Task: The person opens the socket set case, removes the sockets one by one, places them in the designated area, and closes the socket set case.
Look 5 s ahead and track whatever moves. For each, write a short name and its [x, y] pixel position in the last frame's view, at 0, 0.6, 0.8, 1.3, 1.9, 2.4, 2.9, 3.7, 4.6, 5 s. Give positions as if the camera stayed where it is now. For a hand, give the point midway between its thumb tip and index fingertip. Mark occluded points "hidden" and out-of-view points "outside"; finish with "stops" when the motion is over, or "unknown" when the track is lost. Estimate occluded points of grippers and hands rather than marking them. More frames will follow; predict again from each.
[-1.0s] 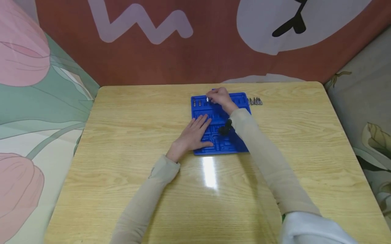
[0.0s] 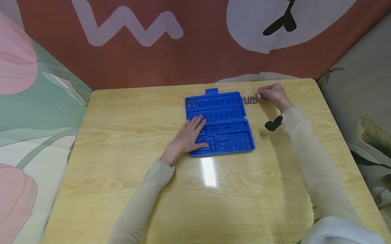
small metal bit socket: [194, 104] [194, 104] [194, 104] [194, 104] [194, 104] [194, 104] [194, 104] [194, 104] [230, 99] [264, 101]
right hand: [259, 90] [258, 96] [258, 97] [259, 95] [261, 94] [207, 97] [197, 103] [195, 99] [232, 94] [265, 97]

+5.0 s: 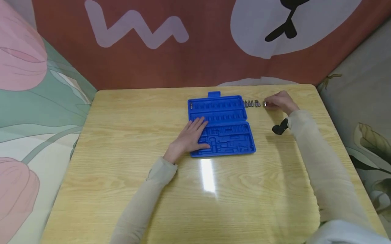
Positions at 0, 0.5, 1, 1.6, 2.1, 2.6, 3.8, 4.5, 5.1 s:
small metal bit socket: [191, 106] [191, 106] [191, 106] [191, 106] [191, 106] [191, 106] [191, 107] [192, 103] [244, 97]
right hand: [266, 101] [262, 103] [264, 103] [265, 103] [267, 101] [207, 99] [192, 103] [194, 99] [245, 92]

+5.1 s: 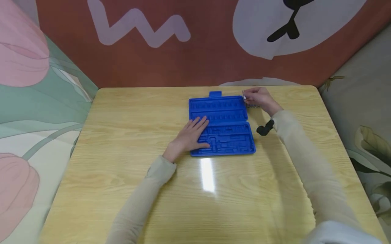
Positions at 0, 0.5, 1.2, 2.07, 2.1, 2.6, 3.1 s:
small metal bit socket: [245, 98] [270, 104] stops
right hand: [246, 92] [270, 99] [268, 103] [269, 101] stops

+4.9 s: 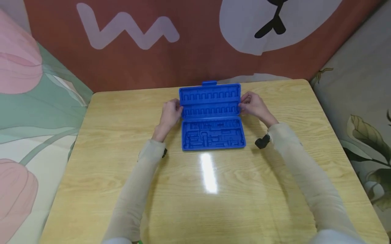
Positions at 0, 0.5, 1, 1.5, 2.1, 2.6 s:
blue plastic socket set case: [212, 117] [213, 117] [213, 127] [211, 129] [210, 117] [210, 115]
left hand: [183, 105] [183, 106] [183, 123] [190, 127] [207, 119] [206, 118]
right hand: [242, 102] [243, 99] [243, 119] [233, 130] [216, 120] [214, 121]

